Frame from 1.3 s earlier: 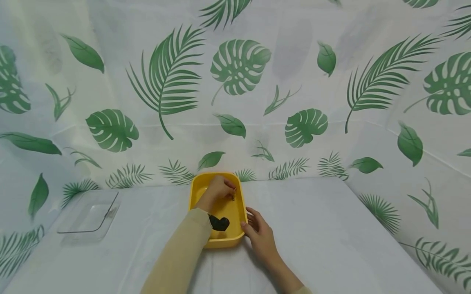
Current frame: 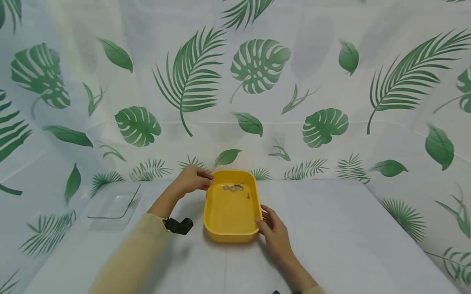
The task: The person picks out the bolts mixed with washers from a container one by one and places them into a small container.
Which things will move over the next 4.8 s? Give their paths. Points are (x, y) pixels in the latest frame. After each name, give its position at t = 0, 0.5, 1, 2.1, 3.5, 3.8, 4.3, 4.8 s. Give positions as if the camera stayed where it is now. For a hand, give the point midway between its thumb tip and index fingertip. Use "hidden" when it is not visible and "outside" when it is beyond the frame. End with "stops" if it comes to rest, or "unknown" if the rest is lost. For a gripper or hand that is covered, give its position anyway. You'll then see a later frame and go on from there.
small silver bolt: (213, 180) (175, 183) (139, 184) (126, 202) hidden hidden hidden hidden
left hand: (221, 180) (185, 181) (149, 185) (132, 203) (136, 202) (136, 196) (164, 174) (219, 176)

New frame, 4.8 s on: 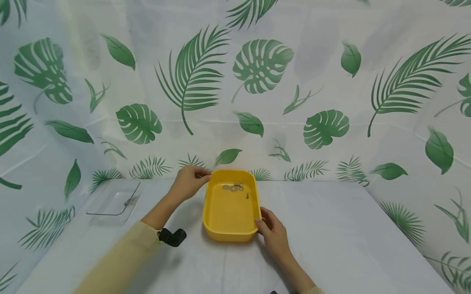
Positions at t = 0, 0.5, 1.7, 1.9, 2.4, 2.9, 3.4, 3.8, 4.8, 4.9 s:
left hand: (219, 175) (237, 182) (255, 192) (256, 193) (258, 195) (258, 193) (259, 187) (254, 184) (209, 185) (201, 184)

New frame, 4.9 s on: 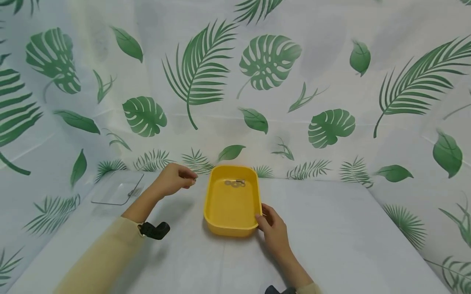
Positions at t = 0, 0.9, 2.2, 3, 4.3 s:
left hand: (204, 180) (143, 177) (138, 192) (138, 189) (214, 165)

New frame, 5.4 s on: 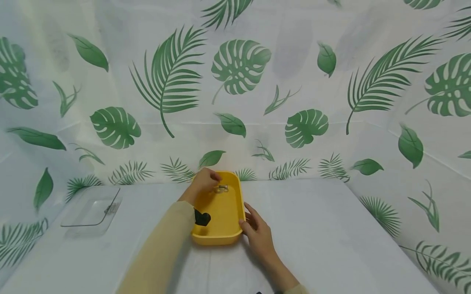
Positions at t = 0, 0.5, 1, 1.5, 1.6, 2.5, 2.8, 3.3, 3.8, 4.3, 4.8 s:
large silver bolt: (223, 187) (223, 187) hidden hidden hidden (224, 187) (208, 187) (157, 186) (115, 189) (106, 198) (104, 204)
left hand: (227, 181) (231, 185) (233, 187) (235, 189) (237, 189) (232, 188) (217, 188) (168, 187) (126, 187) (115, 199) (114, 206)

